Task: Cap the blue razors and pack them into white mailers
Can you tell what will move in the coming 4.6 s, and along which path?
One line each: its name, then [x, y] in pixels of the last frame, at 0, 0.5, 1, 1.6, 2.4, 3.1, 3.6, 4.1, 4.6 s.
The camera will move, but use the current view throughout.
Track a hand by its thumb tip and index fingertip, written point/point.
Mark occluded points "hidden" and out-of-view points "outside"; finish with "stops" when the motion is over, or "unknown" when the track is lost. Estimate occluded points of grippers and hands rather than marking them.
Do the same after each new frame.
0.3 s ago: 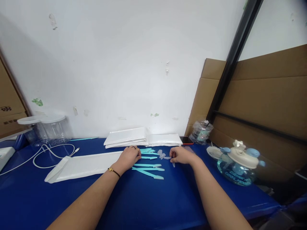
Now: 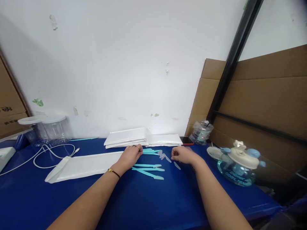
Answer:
left hand: [142, 152]/[142, 154] [145, 151]/[143, 155] [144, 151]/[141, 155] [146, 155]/[144, 158] [138, 151]/[138, 154] [146, 156]/[145, 160] [144, 156]/[145, 153] [142, 155]/[142, 155] [142, 154]/[141, 157]
right hand: [174, 159]/[173, 159] [167, 153]/[165, 154] [163, 151]/[160, 152] [159, 155]/[157, 156] [167, 157]/[167, 157] [162, 157]/[160, 157] [167, 159]/[165, 159] [167, 154]/[166, 155] [164, 153]/[162, 154]

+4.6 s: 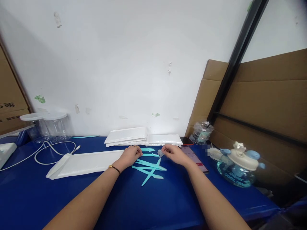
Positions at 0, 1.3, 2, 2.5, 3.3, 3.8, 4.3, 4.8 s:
left hand: [142, 153]/[141, 155] [152, 172]/[152, 161] [140, 154]/[141, 150] [139, 151]/[139, 153] [141, 149]/[140, 151] [144, 151]/[143, 153] [141, 156]/[141, 156] [140, 150]/[139, 153]
right hand: [164, 152]/[162, 153] [168, 158]/[165, 157] [165, 155]/[164, 153] [164, 155]/[163, 154] [163, 148]/[162, 147] [160, 151]/[159, 152] [164, 153]/[162, 153] [164, 150]/[163, 151]

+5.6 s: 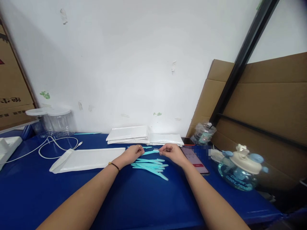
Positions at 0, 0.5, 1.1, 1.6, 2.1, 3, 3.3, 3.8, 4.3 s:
bunch of blue razors: [151, 165] [151, 165] [151, 165] [153, 165] [154, 168] [156, 171] [152, 189] [157, 197] [180, 177]
left hand: [144, 151]/[143, 155] [141, 150]/[144, 148] [145, 154]/[148, 151] [150, 163]/[149, 150] [150, 171]/[151, 164] [163, 166]/[161, 163] [162, 172]/[158, 177] [177, 206]/[169, 193] [103, 180]/[114, 146]
right hand: [160, 153]/[160, 151] [160, 151]/[158, 151] [160, 151]/[157, 151] [158, 152]/[156, 153] [155, 175]/[154, 165] [144, 163]/[147, 150] [132, 164]/[135, 163] [151, 205]/[144, 188] [170, 166]/[169, 162]

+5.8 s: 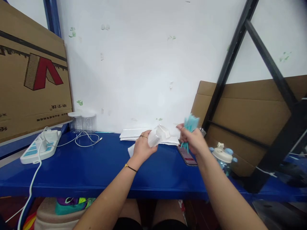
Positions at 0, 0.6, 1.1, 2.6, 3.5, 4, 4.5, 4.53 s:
white padded mailer: [148, 141] [156, 148] [156, 148] [157, 146] [156, 148] [159, 148] [163, 143] [163, 143]
bunch of blue razors: [189, 131] [175, 120] [174, 119] [166, 121] hidden hidden hidden hidden
left hand: [156, 145]/[153, 131] [167, 147]/[155, 132] [166, 147]/[154, 132] [166, 146]/[153, 130] [166, 146]/[152, 131] [166, 156]/[151, 136] [165, 154]/[159, 134] [164, 153]/[160, 134]
right hand: [179, 126]/[179, 127] [173, 110]/[170, 116] [171, 110]/[167, 120] [157, 117]/[159, 124] [155, 133]/[158, 132] [164, 145]/[166, 124] [163, 134]/[169, 115] [164, 133]/[170, 115]

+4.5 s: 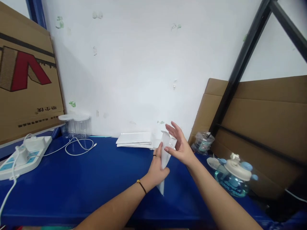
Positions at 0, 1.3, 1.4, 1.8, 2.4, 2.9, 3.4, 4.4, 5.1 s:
white padded mailer: [165, 158] [167, 146] [176, 138] [165, 141] [169, 141] stops
white padded mailer: [134, 137] [134, 137] [134, 137] [134, 137] [135, 137] [149, 146] [157, 140] [121, 121] [98, 159]
bunch of blue razors: hidden hidden hidden hidden hidden hidden hidden [162, 151] [151, 169]
left hand: [166, 169]/[162, 144] [148, 145]/[153, 148] [148, 144]/[154, 149] [150, 148]/[154, 150] [145, 144]/[147, 144] [134, 136]/[138, 134] [161, 128]/[152, 122] [134, 115]/[126, 105] [148, 162]/[149, 159]
right hand: [167, 148]/[173, 123] [180, 141]/[178, 141] [186, 136]/[186, 137] [175, 138]/[176, 139] [148, 133]/[150, 134] [161, 144]/[162, 144] [167, 150]/[165, 149] [165, 147]/[166, 153] [156, 157]/[157, 163]

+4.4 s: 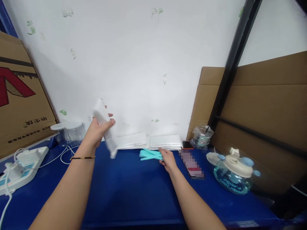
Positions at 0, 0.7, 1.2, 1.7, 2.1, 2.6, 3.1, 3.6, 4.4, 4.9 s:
white padded mailer: [105, 128] [90, 167] stops
bunch of blue razors: [152, 155] [140, 174] stops
left hand: [115, 121]/[108, 110] [141, 166]/[142, 162] [142, 159]/[141, 160] [143, 162]/[142, 160] [136, 159]/[135, 159] [143, 168]/[141, 168] [138, 157]/[137, 154] [140, 159]/[140, 160] [145, 166]/[143, 170] [142, 161]/[141, 159]
right hand: [159, 147]/[160, 153] [151, 159]/[152, 164] [154, 157]/[154, 158] [158, 163]/[159, 161] [162, 160]/[164, 161] [152, 169]/[153, 167] [160, 159]/[162, 158] [158, 162]/[160, 161] [151, 167]/[154, 165] [153, 167]/[155, 165]

